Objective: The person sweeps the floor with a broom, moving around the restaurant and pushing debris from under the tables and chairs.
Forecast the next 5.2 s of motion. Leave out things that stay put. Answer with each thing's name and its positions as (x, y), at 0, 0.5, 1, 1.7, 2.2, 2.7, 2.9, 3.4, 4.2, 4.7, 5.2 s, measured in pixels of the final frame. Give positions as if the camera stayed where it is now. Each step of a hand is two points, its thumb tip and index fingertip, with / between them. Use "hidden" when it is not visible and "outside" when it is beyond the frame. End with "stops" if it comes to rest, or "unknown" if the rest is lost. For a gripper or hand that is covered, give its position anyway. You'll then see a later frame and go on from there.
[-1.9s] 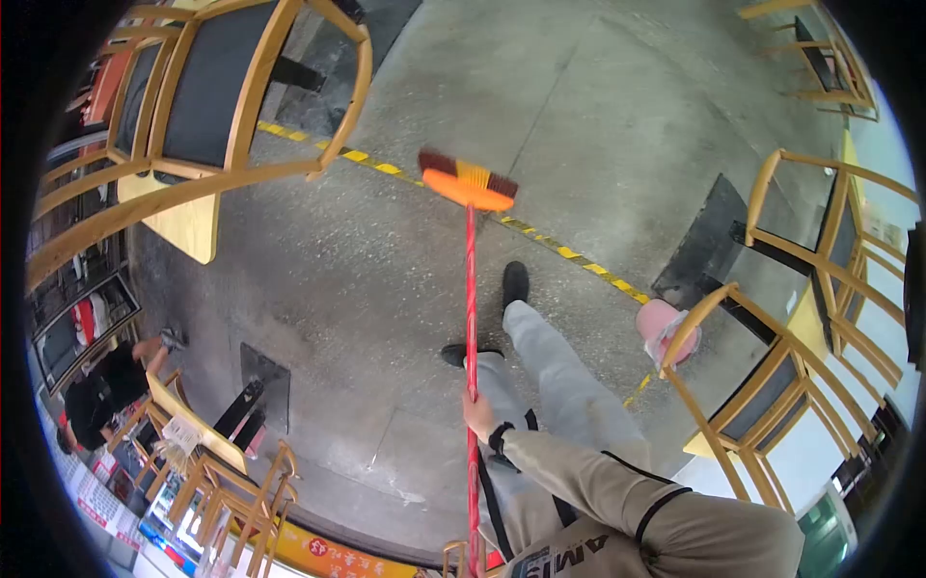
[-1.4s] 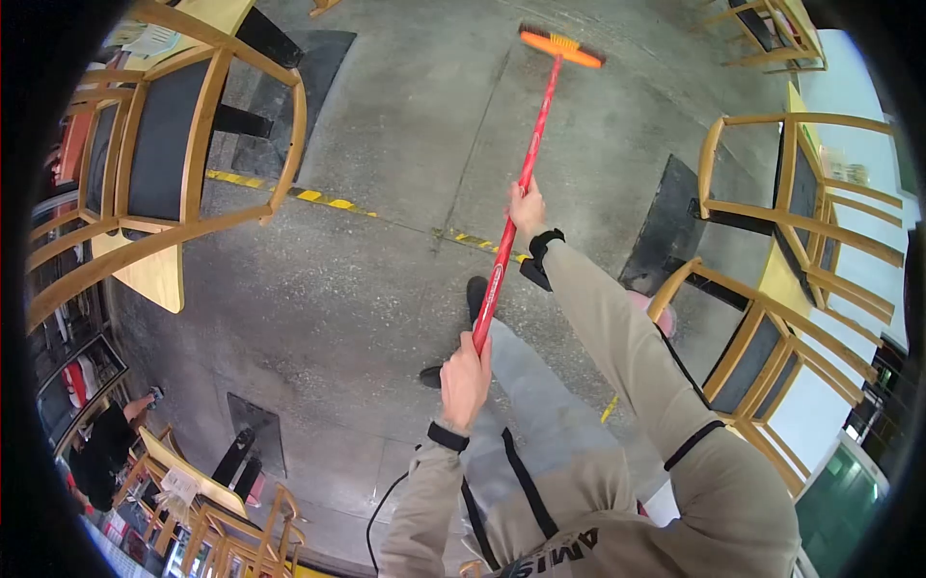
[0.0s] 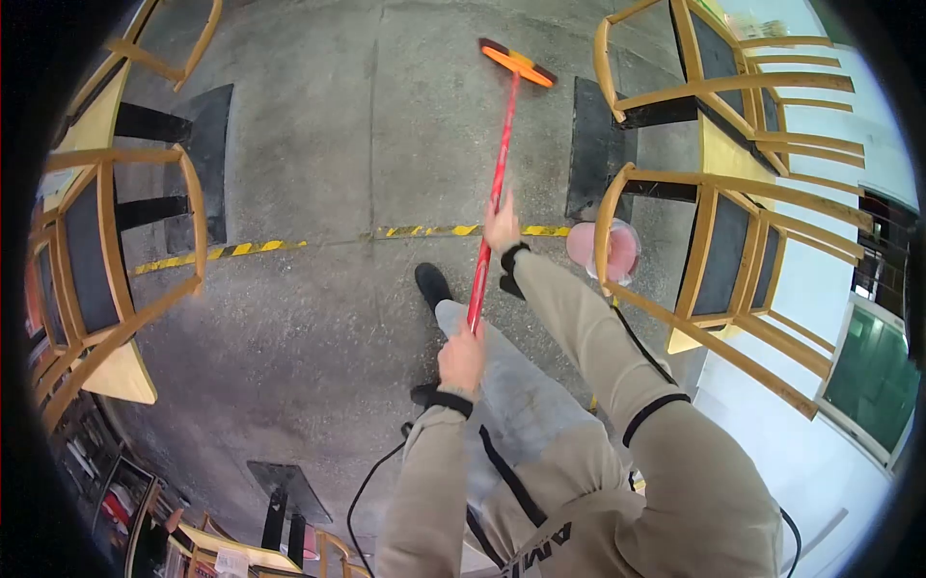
red-handled broom with orange head: (501, 171) (458, 346) (383, 471) (505, 354) (563, 393) (536, 410) (453, 409) (402, 490) (674, 437) (569, 483) (633, 446)
left hand: (481, 323)/(464, 328) (413, 487)/(400, 489) outside (493, 459)/(484, 456) (607, 445)/(595, 442) (605, 476)/(600, 472) (543, 454)/(537, 452) (416, 452)/(407, 441) (702, 433)/(688, 429) (574, 446)/(567, 439) (625, 412)/(618, 401)
right hand: (491, 201)/(506, 189) (435, 379)/(450, 363) (389, 531)/(393, 532) (494, 417)/(487, 416) (616, 513)/(611, 517) (638, 529)/(637, 533) (603, 501)/(605, 505) (515, 536)/(505, 536) (743, 489)/(736, 480) (668, 505)/(656, 497) (711, 454)/(702, 460)

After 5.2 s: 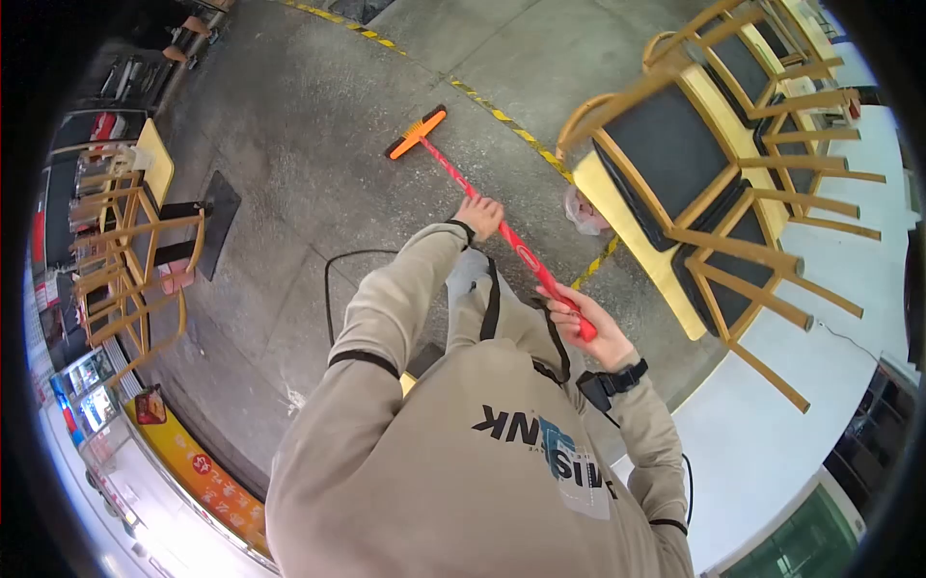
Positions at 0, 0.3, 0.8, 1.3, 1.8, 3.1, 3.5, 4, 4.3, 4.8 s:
red-handled broom with orange head: (472, 195) (584, 310) (595, 327) (461, 238) (590, 326) (688, 373) (735, 403) (787, 441) (770, 454) (736, 426)
left hand: (497, 219)/(499, 206) (603, 333)/(592, 332) (640, 367)/(621, 362) (484, 252)/(479, 243) (586, 331)/(588, 310) (667, 365)/(667, 358) (725, 392)/(728, 383) (782, 430)/(783, 418) (766, 434)/(764, 428) (724, 405)/(716, 402)
right hand: (561, 287)/(542, 291) (658, 416)/(656, 426) (689, 449)/(678, 438) (559, 322)/(545, 311) (668, 403)/(653, 400) (740, 417)/(739, 420) (778, 432)/(767, 434) (802, 479)/(799, 478) (797, 479)/(793, 479) (772, 446)/(764, 448)

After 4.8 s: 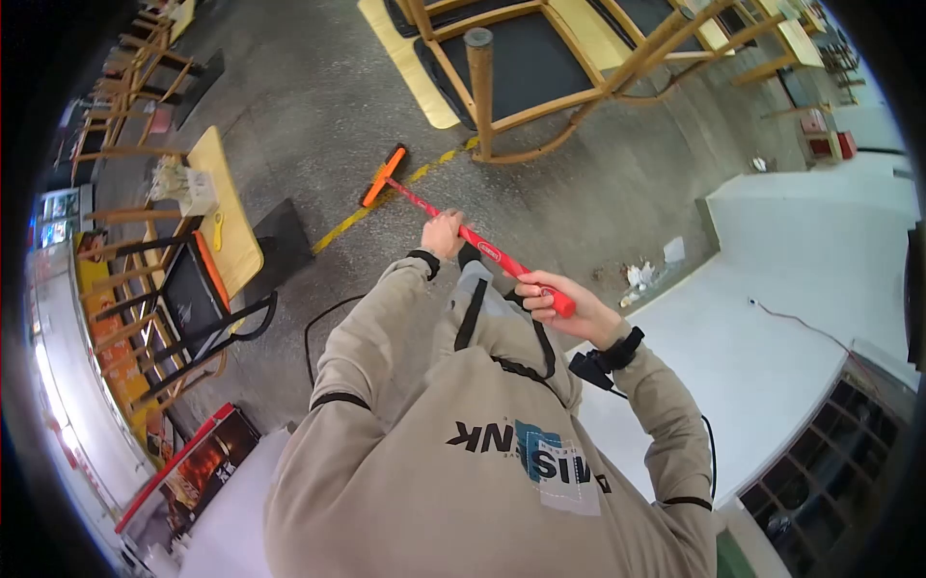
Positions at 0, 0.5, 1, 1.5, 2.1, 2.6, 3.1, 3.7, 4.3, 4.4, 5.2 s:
red-handled broom with orange head: (460, 230) (624, 271) (707, 359) (554, 307) (493, 326) (574, 400) (549, 422) (208, 227) (172, 81) (182, 47) outside
left hand: (475, 228)/(464, 223) (645, 294)/(642, 290) (701, 351)/(702, 334) (556, 288)/(545, 265) (531, 338)/(535, 312) (612, 393)/(619, 366) (586, 377)/(584, 354) (282, 203)/(271, 185) (219, 77)/(210, 83) (225, 53)/(215, 59) (187, 35)/(192, 42)
right hand: (530, 278)/(509, 279) (743, 351)/(721, 343) (791, 409)/(765, 433) (679, 357)/(651, 394) (629, 392)/(600, 411) (631, 470)/(595, 492) outside/(598, 539) (106, 252)/(123, 243) (120, 79)/(126, 79) (133, 33)/(140, 35) unknown

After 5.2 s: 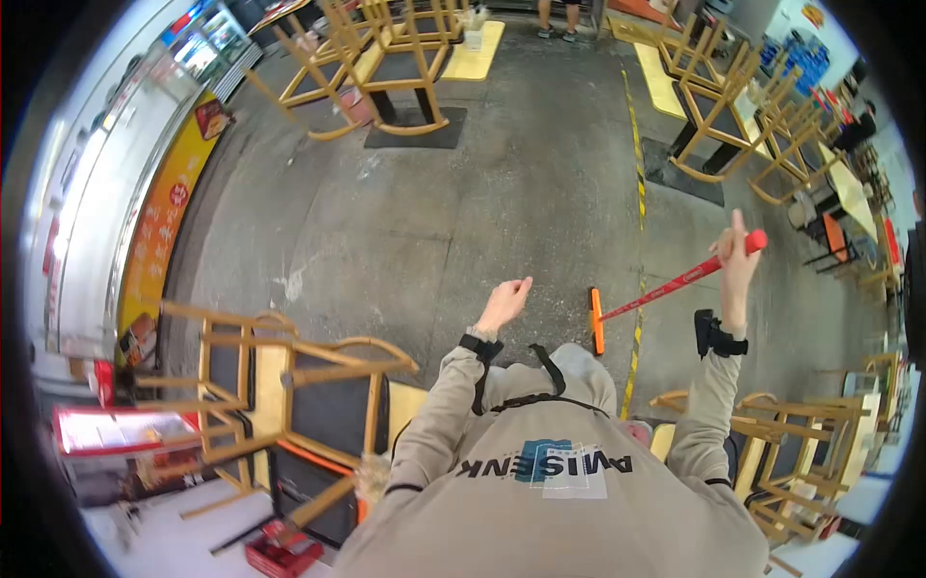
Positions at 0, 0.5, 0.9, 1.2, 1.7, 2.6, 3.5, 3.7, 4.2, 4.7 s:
red-handled broom with orange head: (666, 289) (648, 126) (611, 94) (606, 45) outside outside outside (476, 9) (482, 20) (416, 22)
left hand: (525, 284)/(520, 303) (484, 192)/(491, 207) (487, 116)/(491, 122) (504, 46)/(506, 51) (554, 2)/(556, 7) outside outside outside outside (450, 10)/(455, 13)
right hand: (740, 216)/(732, 248) (663, 76)/(666, 92) (615, 52)/(619, 63) (612, 10)/(615, 17) outside outside outside/(487, 5) (485, 12)/(494, 20) (502, 19)/(509, 22) (425, 29)/(422, 32)

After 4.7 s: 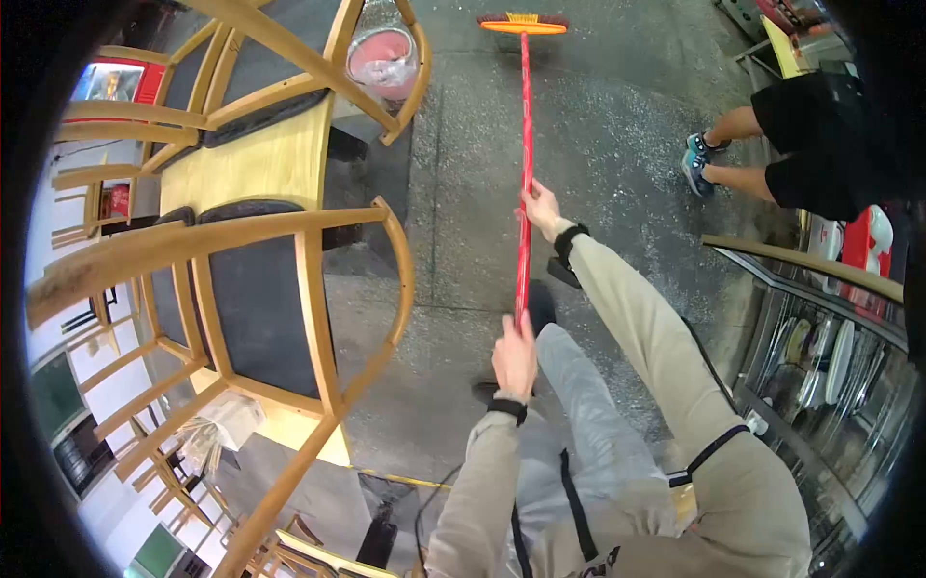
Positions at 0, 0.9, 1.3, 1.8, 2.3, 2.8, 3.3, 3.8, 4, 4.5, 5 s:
red-handled broom with orange head: (527, 159) (488, 339) (574, 218) (494, 352) (412, 503) (451, 437) (420, 442) (337, 501) (357, 491) (398, 467) (348, 464)
left hand: (525, 315)/(517, 327) (512, 565)/(509, 570) (544, 374)/(530, 386) (452, 486)/(443, 491) outside (402, 541)/(402, 543) (373, 535)/(372, 537) outside (291, 562)/(291, 563) (309, 529)/(305, 528) (252, 517)/(249, 515)
right hand: (522, 190)/(522, 179) (489, 441)/(492, 447) (565, 233)/(561, 248) (482, 369)/(480, 376) (410, 543)/(414, 545) (445, 445)/(436, 455) (412, 437)/(414, 442) (320, 503)/(321, 507) (339, 494)/(337, 499) (389, 457)/(391, 453) (321, 470)/(321, 468)

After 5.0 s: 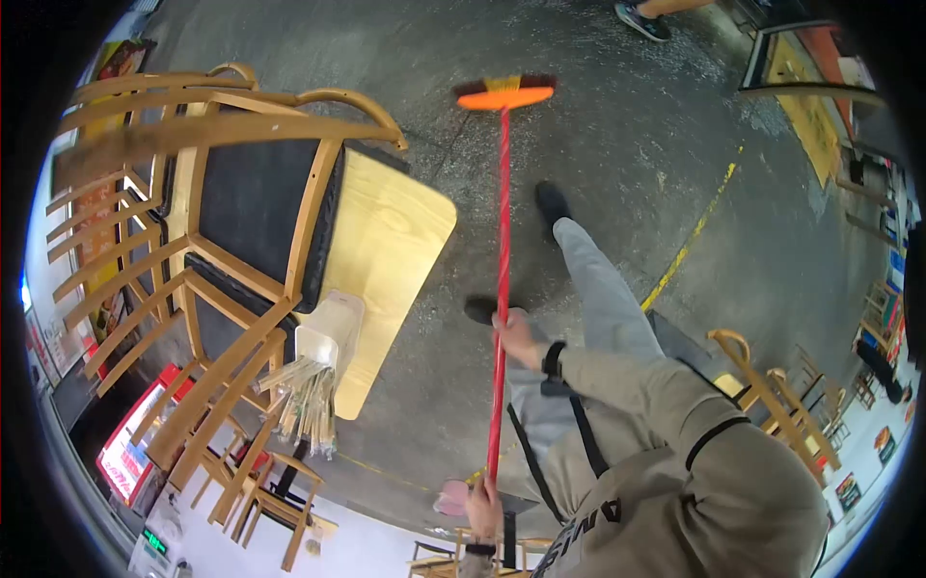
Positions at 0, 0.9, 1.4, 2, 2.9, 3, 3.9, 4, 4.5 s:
red-handled broom with orange head: (503, 272) (431, 402) (460, 409) (382, 466) (371, 462) (371, 460) (433, 441) (453, 435) (462, 445)
left hand: (489, 478)/(490, 482) (415, 520)/(417, 524) (421, 494)/(424, 503) (374, 535)/(377, 534) (373, 503)/(370, 502) (370, 501)/(366, 500) (412, 515)/(408, 514) (420, 499)/(414, 497) (414, 509)/(408, 508)
right hand: (494, 318)/(498, 322) (416, 431)/(418, 422) (453, 410)/(447, 408) (381, 467)/(385, 470) (385, 443)/(387, 440) (382, 439)/(384, 438) (425, 445)/(433, 442) (449, 421)/(457, 417) (453, 436)/(463, 434)

